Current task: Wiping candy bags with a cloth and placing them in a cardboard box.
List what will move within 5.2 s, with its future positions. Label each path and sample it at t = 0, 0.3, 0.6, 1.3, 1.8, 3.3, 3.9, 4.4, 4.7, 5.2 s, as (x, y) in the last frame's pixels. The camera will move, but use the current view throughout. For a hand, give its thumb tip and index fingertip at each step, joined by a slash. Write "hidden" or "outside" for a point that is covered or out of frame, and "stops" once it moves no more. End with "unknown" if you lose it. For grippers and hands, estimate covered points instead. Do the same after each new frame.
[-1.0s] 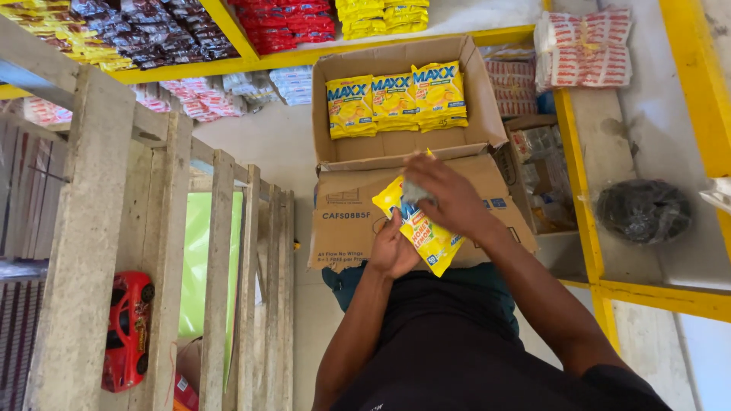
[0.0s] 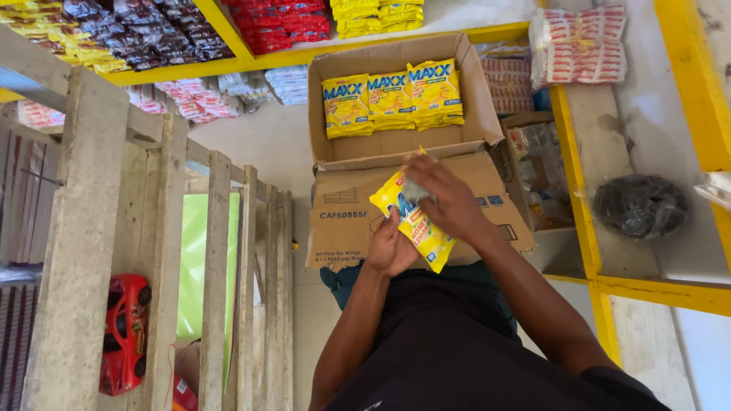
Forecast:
yellow MAXX bag: (418, 213) (416, 209) (412, 207) (432, 214) (431, 215) (428, 210) (424, 206) (416, 204) (415, 199) (412, 206)
small gray cloth: (415, 191) (441, 184) (464, 202) (449, 177) (435, 195) (414, 210) (422, 213) (444, 188) (424, 213) (426, 188)
left hand: (392, 208)/(422, 198) (383, 207)/(413, 195) (376, 208)/(400, 195) (438, 237)/(441, 215) (436, 240)/(441, 219) (426, 246)/(433, 217) (413, 240)/(418, 207) (406, 237)/(413, 202) (403, 234)/(408, 200) (408, 241)/(414, 205)
right hand: (420, 198)/(401, 170) (435, 187)/(428, 160) (455, 206)/(453, 182) (444, 183)/(445, 163) (434, 199)/(425, 180) (420, 218)/(408, 202) (434, 225)/(418, 208) (451, 201)/(434, 174) (427, 240)/(409, 206) (424, 201)/(416, 173)

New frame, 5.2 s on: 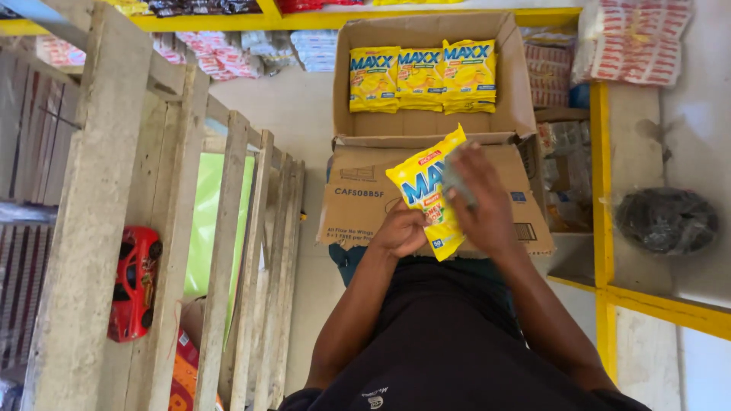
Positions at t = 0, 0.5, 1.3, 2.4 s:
yellow MAXX bag: (435, 192) (439, 201) (437, 192) (416, 185)
small gray cloth: (456, 176) (461, 171) (461, 176) (475, 185)
left hand: (426, 228)/(438, 192) (427, 232)/(440, 202) (426, 226)/(436, 196) (397, 218)/(408, 186)
right hand: (451, 189)/(448, 159) (459, 176)/(451, 151) (463, 188)/(457, 157) (476, 190)/(467, 169)

